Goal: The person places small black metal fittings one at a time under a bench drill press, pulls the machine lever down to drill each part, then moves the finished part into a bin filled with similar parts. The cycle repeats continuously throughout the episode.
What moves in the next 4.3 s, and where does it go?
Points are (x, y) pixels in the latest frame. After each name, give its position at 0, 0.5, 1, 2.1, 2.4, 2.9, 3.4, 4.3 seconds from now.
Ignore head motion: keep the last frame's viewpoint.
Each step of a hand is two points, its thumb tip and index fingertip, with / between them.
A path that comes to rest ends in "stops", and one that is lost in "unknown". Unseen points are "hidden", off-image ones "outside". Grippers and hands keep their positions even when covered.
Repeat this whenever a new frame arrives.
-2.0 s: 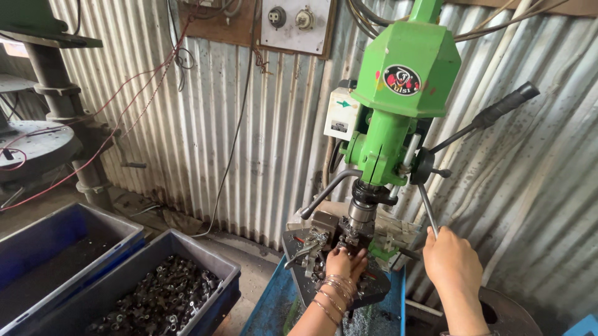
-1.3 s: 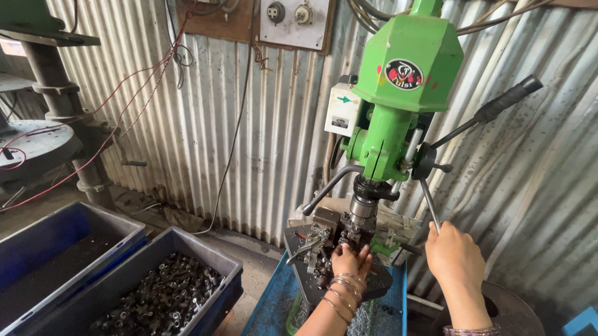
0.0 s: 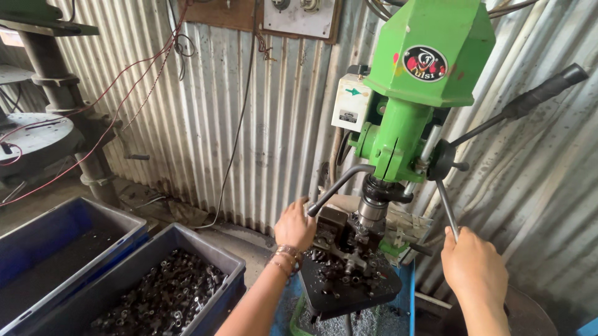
drill press feed lever with spoked handles: (442, 161) (448, 163) (451, 165) (457, 166) stops
left hand: (309, 212)/(306, 198) (329, 210)/(311, 222) (335, 214)/(329, 215) (336, 215)/(332, 213) (336, 216)/(330, 215) (336, 216)/(333, 210) (336, 217)/(331, 217) (337, 217)/(328, 221)
right hand: (450, 231)/(457, 245) (451, 232)/(458, 241) (456, 231)/(462, 246) (462, 230)/(467, 255) (461, 230)/(466, 253) stops

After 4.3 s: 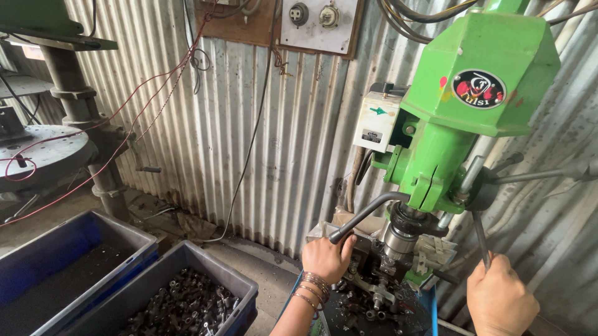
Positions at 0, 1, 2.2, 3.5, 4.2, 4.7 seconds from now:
drill press feed lever with spoked handles: (483, 189) (472, 191) (453, 183) (456, 178) (457, 182) (459, 183)
small black metal fitting: hidden hidden hidden (334, 300) (368, 270) (370, 268)
left hand: (354, 238)/(344, 241) (347, 237)/(345, 234) (343, 256)/(364, 257) (349, 323)/(340, 309) (366, 261)/(363, 255) (366, 256)/(358, 251)
right hand: (489, 259)/(492, 280) (470, 250)/(476, 251) (464, 260)/(469, 271) (466, 253)/(473, 265) (469, 257)/(474, 272) (470, 256)/(475, 271)

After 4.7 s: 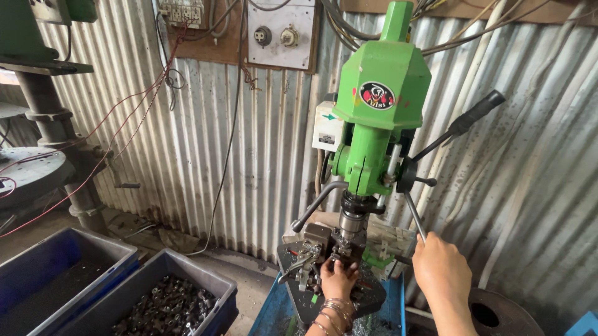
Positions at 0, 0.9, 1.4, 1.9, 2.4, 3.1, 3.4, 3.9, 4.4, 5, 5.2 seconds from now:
drill press feed lever with spoked handles: (407, 175) (412, 178) (415, 177) (418, 178) (424, 178) stops
left hand: (336, 249)/(330, 245) (311, 225)/(308, 212) (315, 229)/(311, 227) (312, 227)/(299, 246) (314, 230)/(304, 245) (313, 231)/(302, 248) stops
right hand: (420, 238)/(427, 251) (424, 243)/(433, 257) (426, 240)/(433, 253) (429, 241)/(436, 254) (434, 241)/(442, 253) (433, 240)/(440, 252) stops

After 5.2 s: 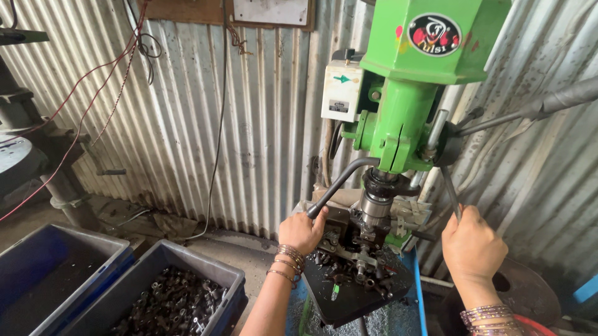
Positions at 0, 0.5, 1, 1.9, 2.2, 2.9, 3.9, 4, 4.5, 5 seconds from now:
drill press feed lever with spoked handles: (448, 145) (447, 146) (446, 147) (437, 139) (431, 137) stops
metal toggle clamp: (349, 254) (349, 254) (349, 254) (324, 239) (314, 241) stops
small black metal fitting: hidden hidden hidden hidden hidden hidden (339, 264) (339, 264) (364, 282) (348, 284)
left hand: (326, 209)/(311, 231) (326, 209)/(309, 232) (325, 211)/(309, 232) (332, 252)/(319, 237) (345, 229)/(346, 235) (416, 308)/(410, 282) (360, 284)/(350, 269) (358, 288)/(349, 275) (367, 291)/(364, 286) (348, 288)/(343, 270)
right hand: (457, 208)/(464, 225) (455, 207)/(460, 220) (451, 207)/(455, 210) (453, 210)/(461, 224) (448, 207)/(453, 221) (439, 203)/(447, 213) stops

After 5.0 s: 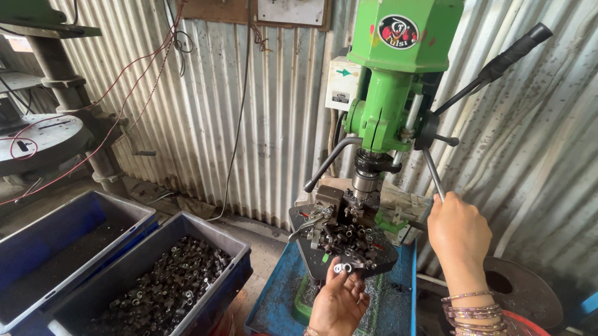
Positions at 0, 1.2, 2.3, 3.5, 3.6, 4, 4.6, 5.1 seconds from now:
drill press feed lever with spoked handles: (426, 131) (429, 132) (432, 134) (441, 141) stops
metal toggle clamp: (312, 222) (312, 222) (325, 243) (337, 233) stops
small black metal fitting: (343, 268) (354, 230) hidden hidden hidden hidden hidden hidden
left hand: (342, 271)/(340, 256) (350, 223)/(345, 220) (316, 204)/(313, 201) (327, 196)/(326, 194) stops
right hand: (436, 197)/(444, 209) (438, 199)/(447, 213) (441, 204)/(449, 221) (448, 209)/(456, 222) (448, 209)/(455, 221) (448, 208)/(455, 223) (449, 209)/(455, 222) (449, 208)/(455, 218)

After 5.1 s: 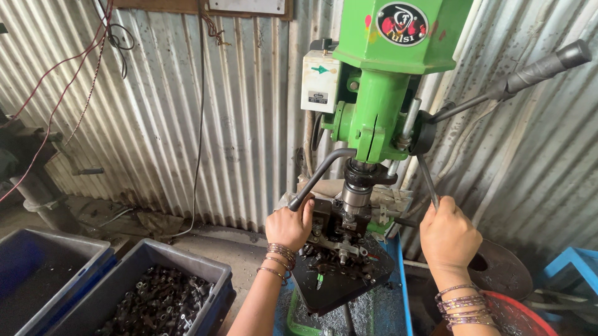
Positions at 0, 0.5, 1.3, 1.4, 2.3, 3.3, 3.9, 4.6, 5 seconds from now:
drill press feed lever with spoked handles: (424, 133) (426, 133) (428, 133) (429, 133) (431, 132) (431, 132) (423, 129) (410, 127) (408, 126)
left hand: (311, 201)/(311, 196) (311, 201)/(311, 200) (312, 201)/(312, 199) (313, 201)/(313, 199) (314, 202)/(313, 199) (313, 201)/(313, 196) (310, 202)/(294, 194) (325, 218)/(336, 216) (392, 264)/(399, 250)
right hand: (434, 200)/(441, 209) (435, 200)/(442, 210) (437, 198)/(443, 209) (437, 198)/(444, 210) (438, 198)/(445, 210) (435, 196)/(442, 203) (429, 196)/(437, 204) (426, 195)/(432, 204) (423, 193)/(429, 203)

